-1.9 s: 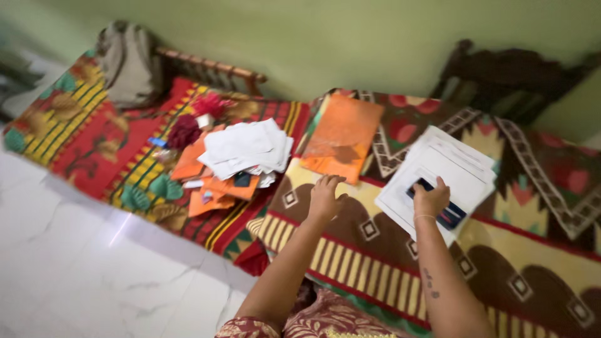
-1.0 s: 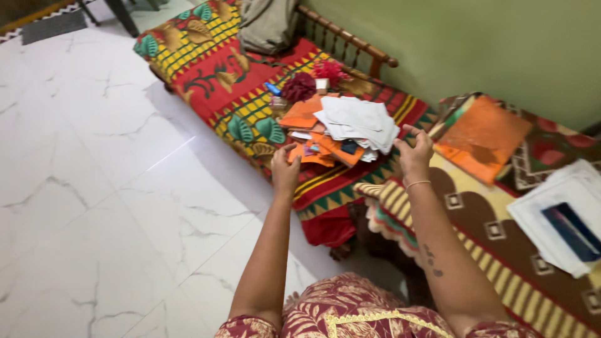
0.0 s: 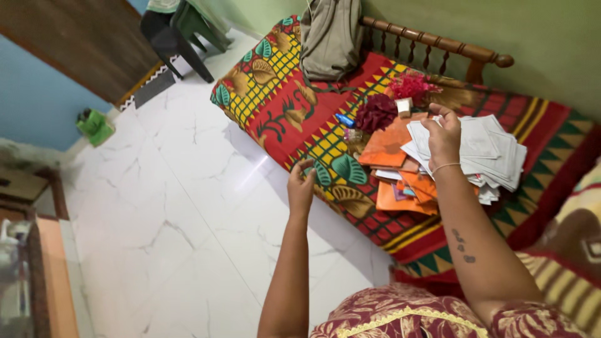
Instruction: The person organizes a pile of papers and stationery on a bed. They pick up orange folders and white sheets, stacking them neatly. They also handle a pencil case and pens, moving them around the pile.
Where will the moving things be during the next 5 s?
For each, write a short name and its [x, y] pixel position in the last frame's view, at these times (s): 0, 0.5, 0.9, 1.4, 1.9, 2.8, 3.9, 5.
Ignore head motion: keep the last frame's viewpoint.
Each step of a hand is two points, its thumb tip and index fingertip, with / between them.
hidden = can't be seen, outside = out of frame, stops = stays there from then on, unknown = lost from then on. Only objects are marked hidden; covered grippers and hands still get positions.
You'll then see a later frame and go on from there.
large stack of printed papers: [474, 147] [474, 147] [474, 147] [474, 147] [444, 150] [444, 152] [421, 126] [389, 109]
left hand: [313, 169]/[311, 161] [305, 125]/[304, 119] [307, 89]/[309, 84] [360, 95]/[364, 92] [408, 109]/[411, 107] [406, 180]/[413, 166] [417, 146]/[422, 133] [337, 70]/[343, 57]
right hand: [424, 121]/[432, 107] [395, 92]/[401, 81] [413, 86]/[425, 77] [461, 127]/[474, 126] [463, 172]/[472, 177] [451, 164]/[453, 171] [426, 152]/[429, 154] [408, 142]/[414, 138]

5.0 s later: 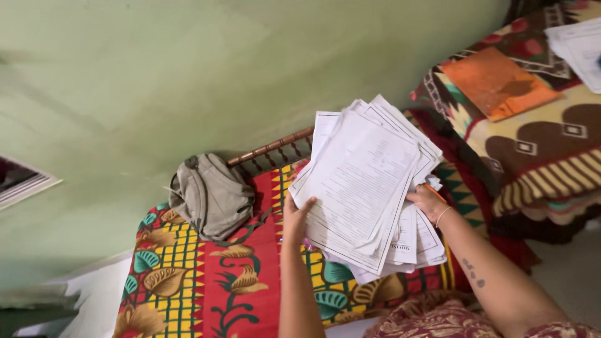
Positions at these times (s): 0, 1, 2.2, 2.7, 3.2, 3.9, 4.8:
large stack of printed papers: [368, 186] outside outside outside outside outside outside
left hand: [312, 197]/[302, 184] outside outside outside outside outside outside
right hand: [401, 193]/[396, 187] outside outside outside outside outside outside

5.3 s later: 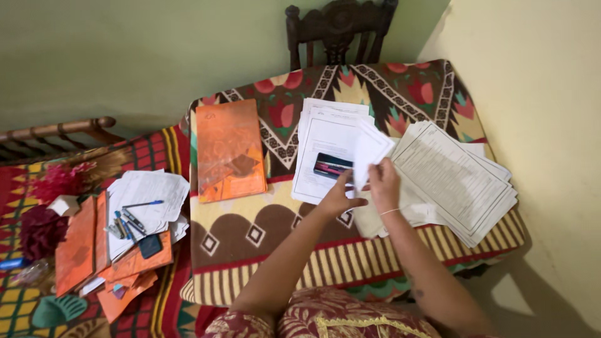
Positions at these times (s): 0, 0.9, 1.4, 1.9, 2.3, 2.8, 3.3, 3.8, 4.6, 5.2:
few printed sheets: [372, 155] [255, 142] [328, 144] [343, 148] [349, 163] stops
dark blue pencil case: [333, 167] [335, 161] [396, 133] [363, 150] [352, 158] [361, 179] stops
left hand: [364, 199]/[352, 169] [235, 158]/[232, 154] [299, 141]/[295, 129] [316, 160]/[308, 146] [310, 169]/[305, 159] [314, 186]/[309, 176] [285, 222]/[277, 212] [174, 307]/[163, 300] outside [19, 337]/[19, 331]
right hand: [370, 165]/[372, 166] [335, 178]/[347, 154] [384, 149]/[413, 133] [357, 166]/[379, 147] [351, 177]/[370, 156] [371, 187]/[382, 170] [333, 201]/[340, 178] [227, 242]/[237, 204] [58, 309]/[61, 278] [129, 258]/[130, 239]

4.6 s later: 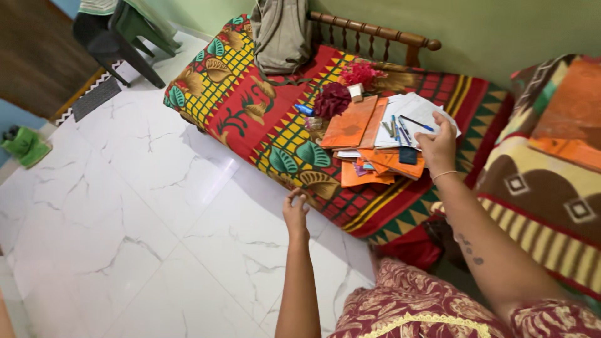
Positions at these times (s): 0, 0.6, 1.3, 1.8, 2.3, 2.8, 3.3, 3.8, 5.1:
bunch of pens: [399, 129] [399, 129] [391, 145] [385, 145] [385, 131] [370, 101] [400, 139] [505, 267] outside
left hand: [303, 195]/[300, 190] [326, 144]/[325, 141] [365, 138]/[365, 136] [359, 144]/[359, 142] [350, 138]/[351, 136] [365, 108]/[366, 106] [416, 142]/[417, 146] [535, 242]/[529, 251] outside
right hand: [417, 134]/[433, 114] [392, 146]/[401, 133] [389, 144]/[406, 146] [381, 157]/[391, 152] [375, 143]/[387, 145] [363, 123]/[377, 122] [392, 163]/[413, 145] [529, 322]/[527, 302] outside

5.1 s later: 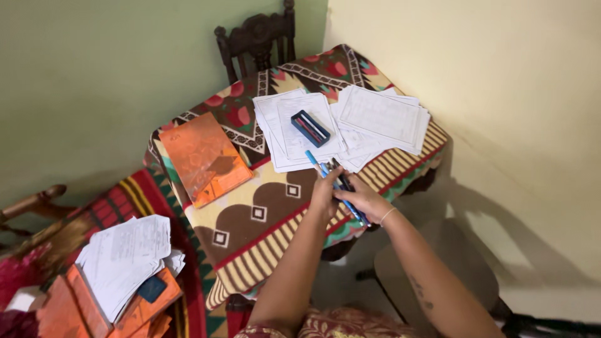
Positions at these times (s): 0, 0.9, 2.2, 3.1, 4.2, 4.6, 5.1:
smaller stack of white papers: [282, 141] [282, 141] [309, 122] [281, 91] [385, 97] stops
few printed sheets: [297, 129] [297, 129] [309, 117] [279, 85] [384, 92] stops
dark blue pencil case: [310, 129] [310, 129] [322, 112] [378, 78] [378, 99] [390, 103] [390, 103]
bunch of pens: [336, 186] [327, 112] [323, 107] [379, 78] [379, 98] [391, 103] [391, 103]
left hand: [339, 169]/[340, 169] [312, 145]/[304, 148] [293, 147]/[285, 138] [262, 127]/[255, 123] [322, 124]/[321, 117] [303, 132]/[303, 125] [252, 186]/[249, 180]
right hand: [335, 192]/[335, 179] [326, 134]/[335, 133] [327, 137]/[333, 116] [371, 106]/[389, 94] [373, 123]/[388, 109] [347, 116]/[358, 95] [298, 134]/[295, 112]

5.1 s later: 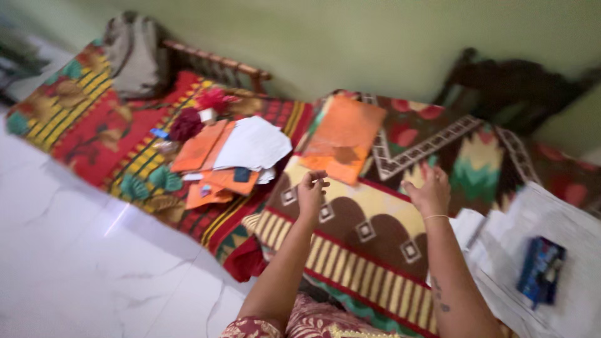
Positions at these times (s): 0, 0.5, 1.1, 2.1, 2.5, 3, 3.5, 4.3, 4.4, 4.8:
small clear jar with pink top: [167, 147] [167, 147] [167, 147] [167, 147] [167, 147] [167, 147] [167, 147] [177, 138] [176, 128] [149, 108]
left hand: [321, 180]/[323, 174] [175, 195]/[174, 190] [73, 229]/[70, 224] [66, 159]/[68, 155] [56, 132]/[57, 128] [99, 124]/[103, 121] [146, 143]/[150, 143] [173, 145]/[170, 143] [171, 135]/[165, 132] [147, 117]/[140, 108]
right hand: [403, 183]/[425, 164] [272, 168]/[288, 145] [168, 166]/[181, 141] [156, 105]/[163, 96] [129, 95]/[136, 87] [163, 102]/[171, 98] [194, 126]/[200, 123] [186, 129]/[191, 129] [180, 133]/[186, 135] [157, 121]/[166, 116]

